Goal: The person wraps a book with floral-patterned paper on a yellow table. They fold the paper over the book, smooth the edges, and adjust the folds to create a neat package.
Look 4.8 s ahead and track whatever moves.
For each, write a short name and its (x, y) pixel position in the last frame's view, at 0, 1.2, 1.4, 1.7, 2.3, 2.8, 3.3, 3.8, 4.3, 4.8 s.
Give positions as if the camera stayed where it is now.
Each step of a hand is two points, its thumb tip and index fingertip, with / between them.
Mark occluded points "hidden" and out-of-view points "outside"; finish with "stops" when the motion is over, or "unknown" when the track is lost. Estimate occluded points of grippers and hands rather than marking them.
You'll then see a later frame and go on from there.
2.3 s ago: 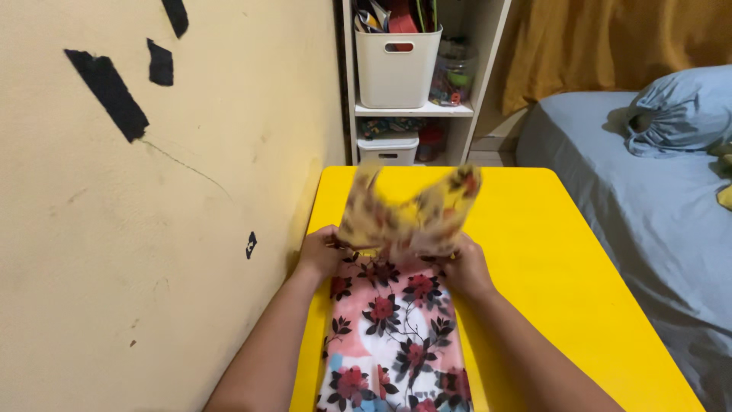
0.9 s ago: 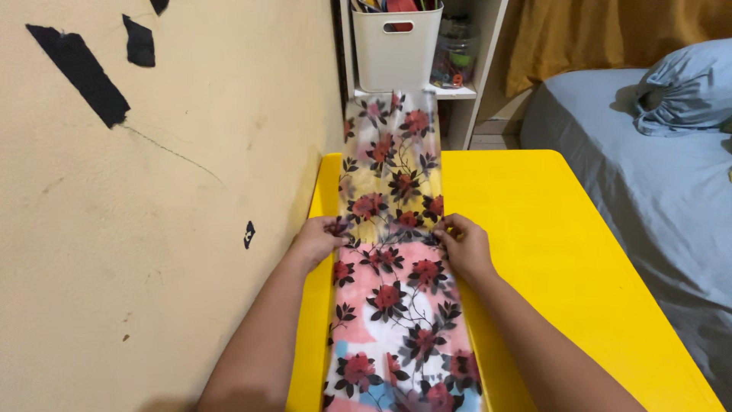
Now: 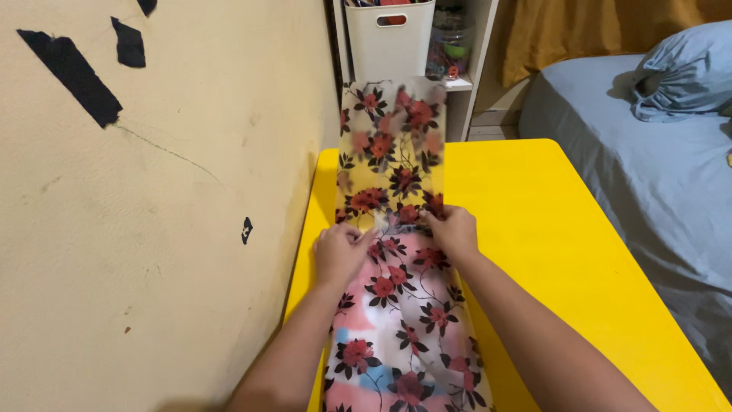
translucent floral wrapping paper: (397, 252) (399, 305) (394, 320) (393, 319) (392, 320) (389, 314) (389, 315) (391, 320) (395, 330) (389, 329)
left hand: (376, 233)/(357, 240) (371, 240)/(332, 209) (345, 226)/(346, 215) (333, 244)/(345, 239) (345, 272)/(325, 269) (334, 293)/(329, 307) (324, 298)/(322, 304) (327, 313)/(317, 315) (335, 331)/(361, 300) (349, 344)/(378, 326)
right hand: (421, 213)/(435, 220) (441, 244)/(436, 236) (444, 252)/(435, 245) (445, 256)/(434, 248) (443, 277)/(458, 268) (447, 305)/(459, 305) (441, 311)/(466, 301) (448, 321)/(467, 301) (452, 335)/(441, 307) (371, 272)/(394, 236)

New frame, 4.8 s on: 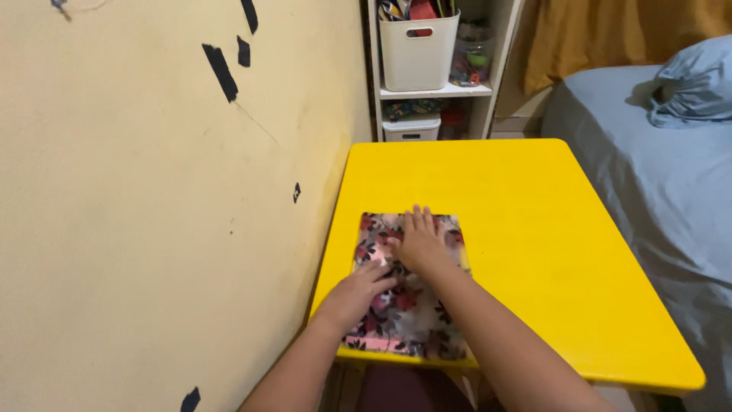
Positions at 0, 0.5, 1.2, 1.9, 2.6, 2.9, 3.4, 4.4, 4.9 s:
translucent floral wrapping paper: (406, 286) (404, 292) (414, 291) (418, 306) (448, 212) (447, 258) (448, 264) (441, 264) (478, 174)
pink and white book: (406, 286) (406, 286) (406, 286) (418, 307) (453, 219) (451, 263) (452, 269) (446, 266) (491, 177)
left hand: (373, 292)/(397, 279) (404, 236)/(413, 218) (388, 238)/(368, 223) (387, 258)/(372, 244) (387, 242)/(406, 232) (385, 298)/(410, 295) (391, 275)/(401, 265) (403, 262)/(383, 257) (436, 197)/(468, 200)
right hand: (392, 241)/(413, 214) (406, 247)/(426, 222) (431, 245)/(453, 220) (448, 262)/(469, 252) (499, 248)/(497, 244) (495, 308)/(474, 296) (475, 268)/(501, 270) (474, 268)/(497, 264) (471, 227)/(472, 194)

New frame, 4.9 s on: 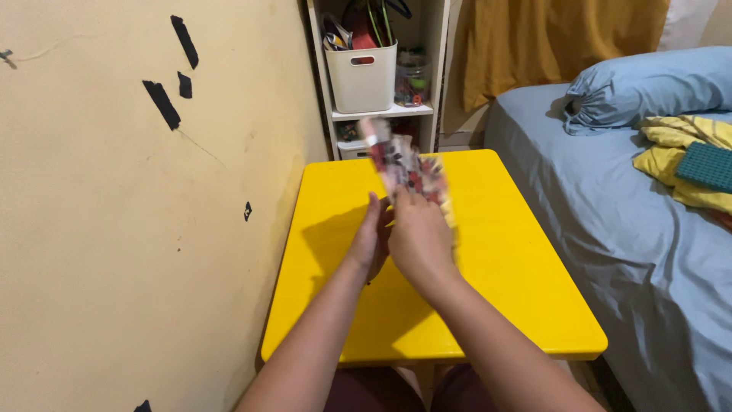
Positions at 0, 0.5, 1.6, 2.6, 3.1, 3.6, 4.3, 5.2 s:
translucent floral wrapping paper: (407, 177) (396, 276) (392, 263) (397, 320) (395, 299) (386, 240) (394, 263) (379, 268)
pink and white book: (407, 177) (395, 275) (392, 254) (392, 265) (385, 245) (383, 185) (396, 200) (382, 205)
left hand: (374, 201)/(404, 202) (363, 257)/(369, 255) (368, 250)/(348, 223) (353, 287)/(336, 269) (369, 266)/(343, 247) (365, 210)/(343, 192) (373, 225)/(371, 195) (349, 210)/(349, 196)
right hand: (404, 224)/(402, 195) (412, 247)/(424, 227) (412, 251)/(409, 234) (434, 277)/(447, 280) (418, 251)/(426, 251) (397, 215)/(430, 185) (417, 206)/(418, 195) (430, 230)/(407, 200)

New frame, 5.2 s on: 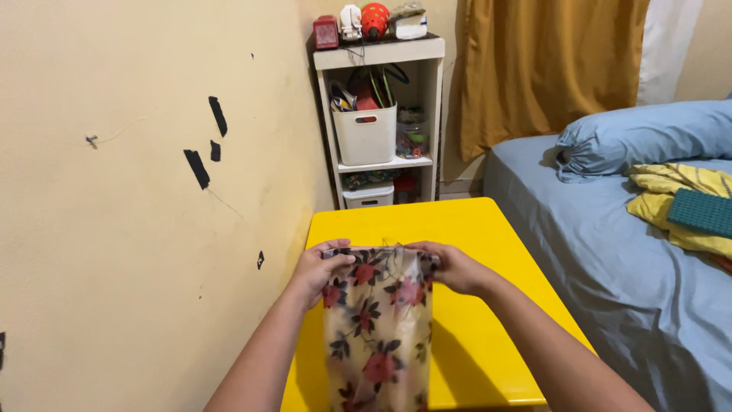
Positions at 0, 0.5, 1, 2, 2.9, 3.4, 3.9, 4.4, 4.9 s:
translucent floral wrapping paper: (379, 315) (374, 304) (387, 310) (390, 275) (401, 294) (399, 295) stops
pink and white book: (380, 254) (376, 232) (377, 241) (395, 290) (401, 299) stops
left hand: (349, 258)/(349, 245) (344, 231)/(339, 226) (341, 249)/(322, 241) (384, 323)/(370, 309) (363, 310)/(352, 310) (366, 316)/(365, 319) (356, 319)/(352, 315) (402, 312)/(398, 289) (375, 288)/(377, 277)
right hand: (425, 277)/(403, 249) (434, 239)/(421, 220) (414, 229)/(409, 230) (437, 273)/(421, 292) (434, 307)/(442, 308) (444, 303)/(447, 301) (435, 311)/(425, 280) (420, 306)/(412, 284) (412, 288)/(427, 268)

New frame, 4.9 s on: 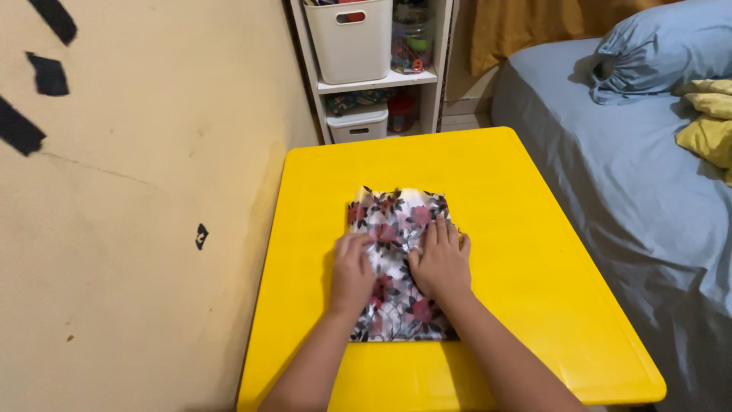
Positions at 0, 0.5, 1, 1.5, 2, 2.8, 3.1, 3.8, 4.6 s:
left hand: (367, 253)/(370, 238) (381, 239)/(369, 213) (393, 249)/(384, 226) (392, 240)/(394, 234) (407, 248)/(398, 225) (393, 245)/(393, 238) (387, 242)/(384, 240) (375, 239)/(347, 213) (359, 238)/(355, 228)
right hand: (415, 250)/(434, 224) (402, 228)/(408, 214) (401, 229)/(387, 206) (406, 222)/(403, 210) (412, 224)/(412, 212) (443, 222)/(460, 209) (440, 224)/(453, 211) (443, 235)/(443, 229) (441, 224)/(439, 223)

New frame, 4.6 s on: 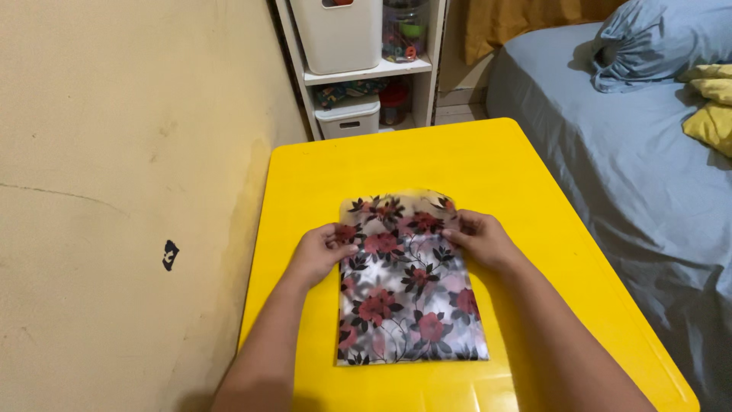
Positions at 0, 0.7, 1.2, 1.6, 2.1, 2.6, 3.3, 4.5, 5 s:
left hand: (356, 249)/(351, 237) (341, 243)/(349, 240) (339, 241)/(350, 232) (340, 233)/(347, 215) (346, 233)/(348, 228) (360, 237)/(349, 234) (358, 253)/(347, 237) (343, 261)/(342, 253) (341, 284)/(345, 272)
right hand: (446, 233)/(444, 231) (464, 240)/(449, 244) (457, 238)/(447, 244) (453, 236)/(446, 243) (453, 237)/(446, 243) (448, 235)/(452, 246) (443, 276)/(445, 236) (454, 269)/(450, 265) (456, 292)/(448, 280)

